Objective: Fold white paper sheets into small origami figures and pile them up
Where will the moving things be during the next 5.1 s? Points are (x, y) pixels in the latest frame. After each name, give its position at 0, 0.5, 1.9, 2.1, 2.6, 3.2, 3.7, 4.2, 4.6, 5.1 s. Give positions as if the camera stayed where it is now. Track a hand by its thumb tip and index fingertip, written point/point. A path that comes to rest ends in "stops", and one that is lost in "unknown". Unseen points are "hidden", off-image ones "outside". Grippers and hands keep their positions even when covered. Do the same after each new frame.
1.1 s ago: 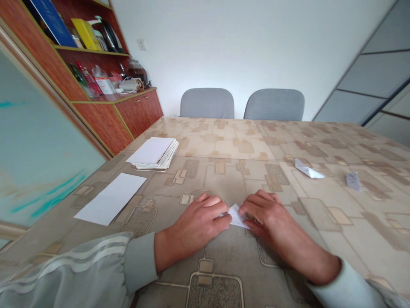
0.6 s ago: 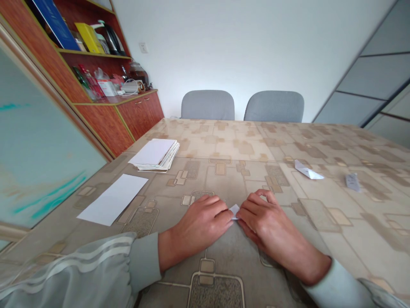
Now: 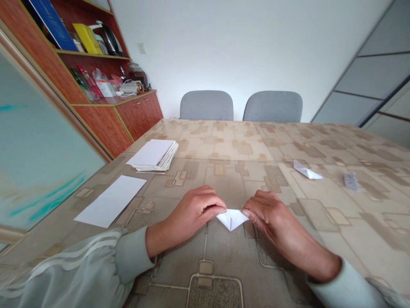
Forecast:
left hand: (227, 207)/(225, 214) (228, 210)/(226, 217) (234, 211)/(231, 214) (233, 210)/(231, 213) (234, 211)/(232, 213) (233, 211)/(232, 214) (233, 215)/(232, 218) (232, 217)/(232, 222) (235, 227)/(227, 212) (224, 219)/(221, 215)
right hand: (241, 213)/(248, 225) (249, 207)/(248, 216) (232, 218)/(230, 214) (232, 217)/(230, 213) (232, 216)/(231, 213) (234, 215)/(232, 213) (232, 216)/(232, 214) (241, 211)/(238, 210) (240, 215)/(241, 217) (243, 222)/(241, 223)

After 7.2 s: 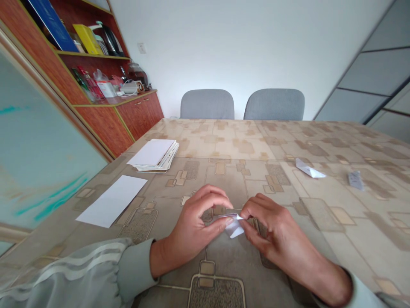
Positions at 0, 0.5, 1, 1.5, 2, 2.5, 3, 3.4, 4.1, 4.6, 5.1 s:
white paper origami boat: (234, 225) (234, 226) (229, 227) (227, 225) (232, 211) (235, 212) (235, 212) (241, 217) (242, 228) (240, 228) (237, 229)
left hand: (233, 216)/(234, 215) (233, 217)/(233, 221) (231, 206)/(231, 201) (229, 205)/(226, 209) (236, 219)/(229, 209) (231, 203)/(227, 214) (233, 208)/(224, 207) (236, 228)/(238, 220) (237, 234)/(234, 242) (238, 244)/(231, 237) (236, 238)/(234, 233)
right hand: (243, 221)/(243, 228) (244, 222)/(244, 232) (240, 222)/(243, 230) (234, 221)/(235, 225) (241, 207)/(242, 204) (240, 208)/(238, 208) (235, 214)/(235, 199) (243, 222)/(239, 201) (240, 232)/(233, 213) (250, 235)/(242, 235) (246, 227)/(243, 233)

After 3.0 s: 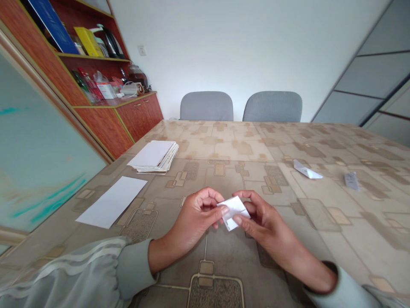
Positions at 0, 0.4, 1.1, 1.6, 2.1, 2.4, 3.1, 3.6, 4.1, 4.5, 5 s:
white paper origami boat: (234, 212) (240, 218) (241, 228) (239, 229) (236, 229) (237, 230) (235, 229) (236, 228) (234, 228) (233, 227) (236, 230)
left hand: (232, 208)/(223, 208) (235, 228)/(237, 221) (236, 234)/(233, 243) (237, 244)/(230, 237) (235, 238)/(233, 233) (228, 224)/(234, 219) (229, 223)/(233, 226) (226, 234)/(231, 229) (224, 235)/(229, 228) (214, 234)/(229, 227) (238, 222)/(231, 228)
right hand: (235, 214)/(234, 200) (242, 222)/(238, 202) (239, 232)/(232, 213) (249, 236)/(241, 236) (245, 228)/(242, 234) (245, 221)/(246, 230) (242, 218)/(240, 220) (243, 217)/(244, 219) (244, 230)/(235, 236) (252, 254)/(239, 243) (249, 230)/(244, 237)

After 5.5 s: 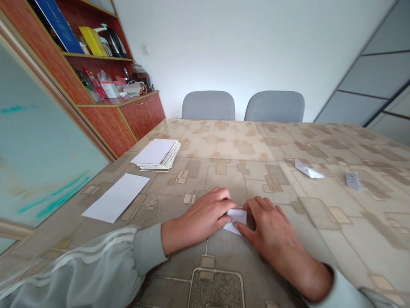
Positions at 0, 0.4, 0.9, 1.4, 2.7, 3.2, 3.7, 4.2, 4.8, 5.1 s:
white paper origami boat: (236, 220) (241, 209) (238, 224) (235, 217) (238, 218) (235, 218) (237, 215) (243, 196) (233, 211) (237, 215)
left hand: (231, 217)/(238, 215) (234, 207)/(230, 207) (236, 226)/(227, 229) (231, 220)/(226, 225) (234, 220)/(226, 225) (235, 213)/(233, 218) (232, 206)/(231, 213) (224, 195)/(227, 195) (236, 209)/(229, 209) (240, 220)/(233, 214)
right hand: (240, 221)/(243, 215) (241, 213)/(241, 214) (242, 222)/(244, 225) (244, 220)/(245, 226) (239, 224)/(239, 226) (237, 213)/(237, 221) (241, 209)/(247, 221) (248, 201)/(249, 211) (238, 210)/(236, 218) (238, 212)/(239, 221)

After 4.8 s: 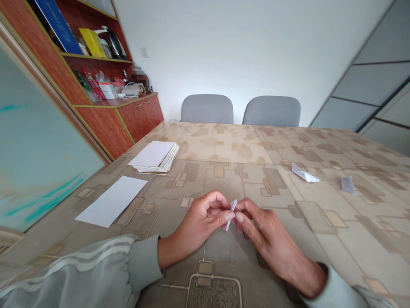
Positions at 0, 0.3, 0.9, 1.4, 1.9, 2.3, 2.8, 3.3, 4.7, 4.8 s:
left hand: (235, 213)/(227, 213) (238, 224)/(231, 218) (231, 221)/(227, 209) (226, 220)/(229, 216) (225, 211)/(230, 222) (234, 210)/(231, 209) (237, 216)/(229, 225) (242, 227)/(232, 237) (234, 215)/(231, 222) (233, 208)/(230, 214)
right hand: (236, 214)/(234, 222) (236, 216)/(237, 225) (240, 218)/(240, 214) (237, 219)/(231, 222) (237, 212)/(241, 213) (239, 213)/(243, 213) (236, 214)/(238, 225) (241, 206)/(245, 220) (236, 211)/(239, 221) (239, 207)/(237, 211)

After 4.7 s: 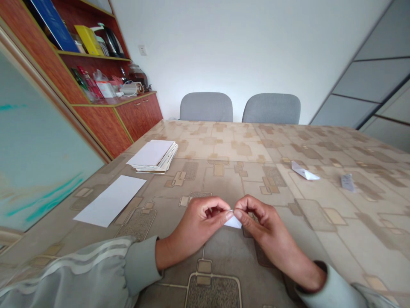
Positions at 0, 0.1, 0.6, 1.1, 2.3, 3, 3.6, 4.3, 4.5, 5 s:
white paper origami boat: (233, 220) (233, 215) (230, 204) (231, 215) (238, 208) (234, 206) (235, 203) (307, 170) (322, 163) (341, 183)
left hand: (233, 213)/(231, 220) (232, 207)/(230, 212) (234, 208)/(223, 214) (233, 210)/(234, 212) (224, 196)/(218, 199) (230, 207)/(219, 202) (226, 197)/(227, 199) (214, 178)/(218, 169) (178, 156)/(179, 146) (153, 160)/(150, 159)
right hand: (235, 209)/(238, 220) (239, 205)/(236, 210) (238, 205)/(239, 214) (233, 212)/(236, 219) (235, 219)/(236, 204) (240, 210)/(240, 211) (241, 206)/(238, 213) unknown

